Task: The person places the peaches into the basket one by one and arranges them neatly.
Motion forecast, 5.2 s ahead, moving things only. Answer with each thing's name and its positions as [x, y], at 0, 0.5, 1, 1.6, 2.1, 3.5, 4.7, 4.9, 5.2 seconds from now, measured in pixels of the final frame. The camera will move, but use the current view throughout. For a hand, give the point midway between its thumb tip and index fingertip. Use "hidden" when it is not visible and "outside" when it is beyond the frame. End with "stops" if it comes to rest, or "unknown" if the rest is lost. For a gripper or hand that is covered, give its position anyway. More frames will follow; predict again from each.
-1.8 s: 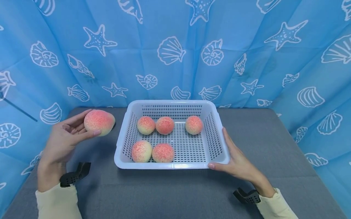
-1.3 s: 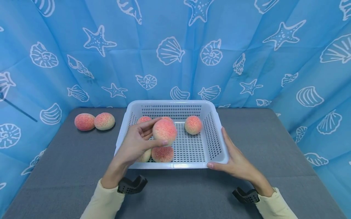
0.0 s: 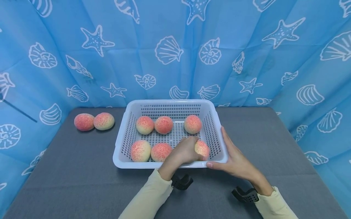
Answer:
pink and yellow peach: [104, 121] [104, 121] [104, 121] [104, 121] [104, 121] [107, 123] [131, 116] [150, 124] [154, 130]
left hand: [206, 151] [204, 154] [205, 150] [189, 139] [151, 121] [108, 120] [132, 113] [152, 120] [159, 126]

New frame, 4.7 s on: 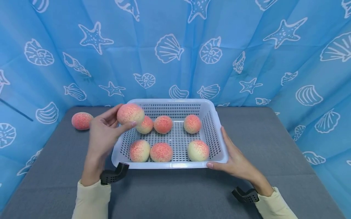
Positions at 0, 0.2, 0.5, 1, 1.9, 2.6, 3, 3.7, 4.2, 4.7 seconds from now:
pink and yellow peach: [131, 116] [149, 124] [153, 130] [152, 132] stops
pink and yellow peach: [82, 121] [82, 121] [82, 121] [82, 121] [82, 121] [82, 121] [82, 121] [82, 121] [82, 121] [89, 108]
left hand: [132, 112] [152, 120] [158, 126] [156, 128] [156, 127] [148, 122] [123, 115] [80, 113] [81, 115] [90, 103]

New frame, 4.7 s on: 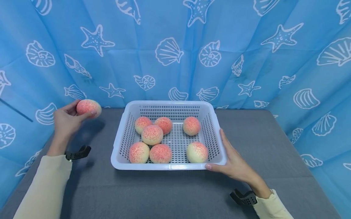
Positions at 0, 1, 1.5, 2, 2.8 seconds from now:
pink and yellow peach: [89, 109] [183, 130] [181, 133] [181, 137] [178, 142]
left hand: [90, 104] [190, 127] [188, 130] [187, 133] [184, 132]

